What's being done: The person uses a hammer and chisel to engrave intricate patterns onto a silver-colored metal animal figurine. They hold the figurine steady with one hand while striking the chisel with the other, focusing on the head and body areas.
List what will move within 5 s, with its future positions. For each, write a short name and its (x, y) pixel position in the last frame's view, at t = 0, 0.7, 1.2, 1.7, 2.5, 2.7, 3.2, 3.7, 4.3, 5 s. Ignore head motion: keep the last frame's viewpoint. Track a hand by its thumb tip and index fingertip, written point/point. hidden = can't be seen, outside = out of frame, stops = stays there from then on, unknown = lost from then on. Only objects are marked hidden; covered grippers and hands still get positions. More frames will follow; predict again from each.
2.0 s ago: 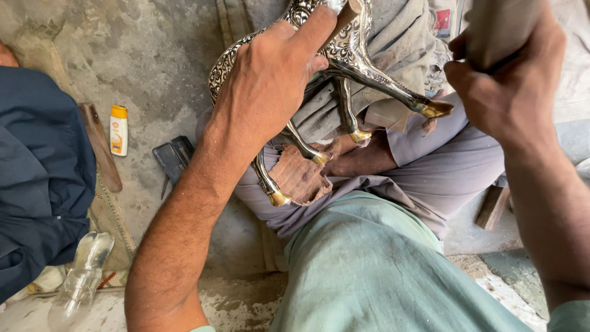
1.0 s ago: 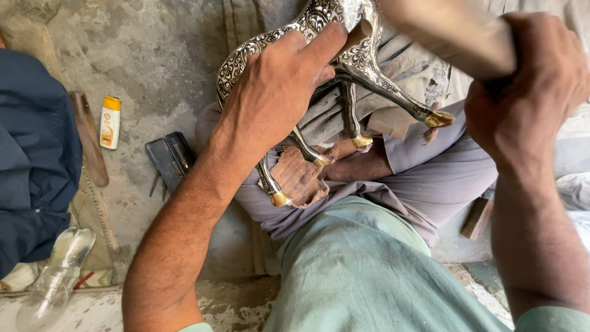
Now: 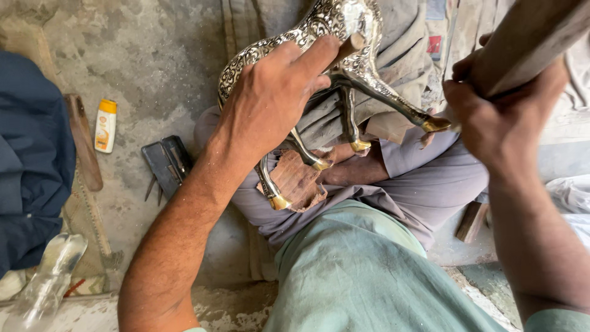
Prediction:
wooden mallet bar: (521, 48) (520, 39) (518, 27) (447, 37) (441, 38) (438, 34) (469, 14) (438, 22) (432, 27) (410, 36)
small wooden chisel: (347, 50) (342, 44) (341, 46) (333, 52) (327, 56) (325, 50) (314, 49) (308, 57) (302, 61) (296, 70)
left hand: (329, 80)/(333, 42) (326, 76)/(329, 39) (322, 79)/(330, 40) (315, 76)/(327, 45) (312, 82)/(320, 50) (315, 84)/(315, 52) (311, 81)/(306, 42) (305, 86)/(300, 49) (305, 85)/(298, 50) (302, 93)/(290, 61)
right hand: (467, 84)/(480, 51) (478, 74)/(493, 45) (459, 71)/(474, 38) (476, 48)/(485, 34) (464, 50)/(470, 20) (463, 53)/(466, 27) (459, 47)/(475, 8) (469, 34)/(479, 1) (460, 46)/(461, 5) (445, 48)/(453, 10)

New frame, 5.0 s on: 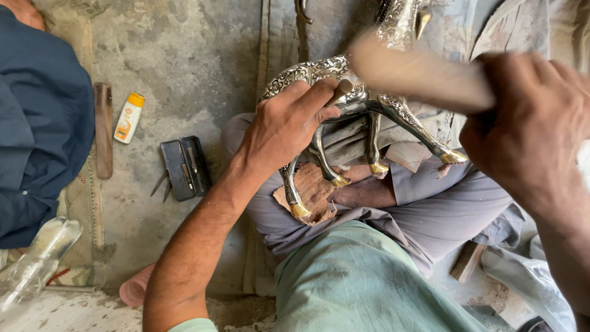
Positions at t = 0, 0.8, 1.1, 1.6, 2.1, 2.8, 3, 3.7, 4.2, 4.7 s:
wooden mallet bar: (447, 81) (438, 94) (466, 83) (428, 77) (459, 61) (424, 59) (416, 46) (419, 63) (411, 57) (416, 51)
small wooden chisel: (338, 92) (339, 99) (339, 101) (330, 83) (328, 76) (313, 76) (313, 77) (309, 90) (305, 90) (303, 93)
left hand: (337, 113)/(337, 83) (329, 119)/(334, 95) (326, 120)/(334, 93) (331, 105)/(326, 79) (327, 102)/(319, 76) (320, 103)/(306, 79) (318, 104)/(308, 76) (316, 108)/(304, 86) stops
right hand: (475, 96)/(488, 67) (483, 111)/(482, 85) (470, 104)/(476, 83) (467, 101)/(464, 72) (453, 98)/(462, 59) (460, 91)/(456, 54) (464, 83)/(456, 43) (459, 84)/(446, 43) (448, 80)/(443, 42) (451, 85)/(439, 45)

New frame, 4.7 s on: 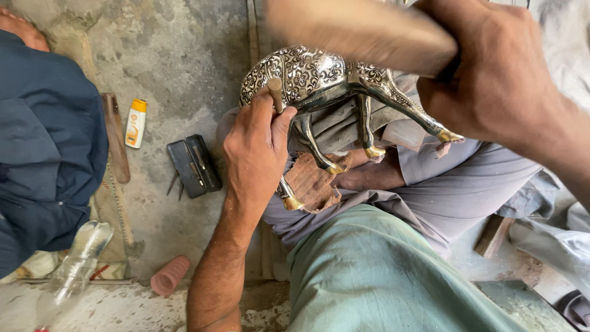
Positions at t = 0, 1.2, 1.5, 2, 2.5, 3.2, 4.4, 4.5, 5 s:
wooden mallet bar: (392, 35) (391, 54) (370, 47) (407, 33) (383, 73) (386, 83) (394, 93) (397, 79) (392, 76)
small wooden chisel: (277, 96) (271, 98) (268, 100) (275, 108) (282, 116) (284, 121) (283, 126) (280, 118) (277, 122)
left hand: (292, 111)/(273, 89) (288, 115)/(268, 100) (287, 114)/(267, 101) (291, 122)/(271, 105) (295, 125)/(276, 109) (296, 133)/(279, 120) (294, 135)/(277, 115) (292, 135)/(276, 112) (288, 135)/(271, 114)
right hand: (436, 69)/(416, 27) (452, 59)/(438, 39) (432, 61)/(416, 24) (439, 66)/(411, 31) (421, 82)/(411, 47) (431, 97)/(419, 59) (435, 105)/(422, 72) (431, 105)/(418, 68) (419, 113)/(412, 64)

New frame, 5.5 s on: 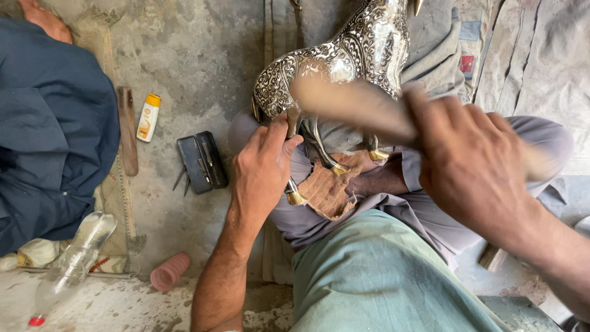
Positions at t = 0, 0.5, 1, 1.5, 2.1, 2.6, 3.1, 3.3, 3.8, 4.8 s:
wooden mallet bar: (392, 118) (390, 126) (389, 122) (389, 122) (376, 112) (374, 103) (421, 113) (410, 136) (418, 126) (343, 83)
small wooden chisel: (292, 123) (294, 126) (290, 124) (288, 125) (286, 126) (285, 127) (240, 158) (236, 165) (220, 149) (269, 122)
engraved silver ibex figurine: (335, 68) (335, 68) (335, 68) (335, 68) (335, 68) (335, 68) (335, 68) (333, 101) (341, 91) (326, 103)
left hand: (299, 140)/(286, 115) (299, 143)/(288, 120) (296, 143)/(285, 120) (297, 143)/(283, 121) (296, 144)/(281, 121) (293, 144)/(279, 124) (263, 167)/(249, 161) (259, 171)/(243, 163) (249, 156)/(230, 145) (283, 139)/(264, 120)
right hand: (427, 135)/(425, 82) (415, 152)/(427, 100) (416, 143)/(421, 90) (417, 140)/(420, 88) (411, 140)/(412, 88) (410, 137)/(403, 89) (415, 161)/(447, 129) (401, 177)/(425, 153) (411, 173)/(432, 136) (404, 127)/(379, 72)

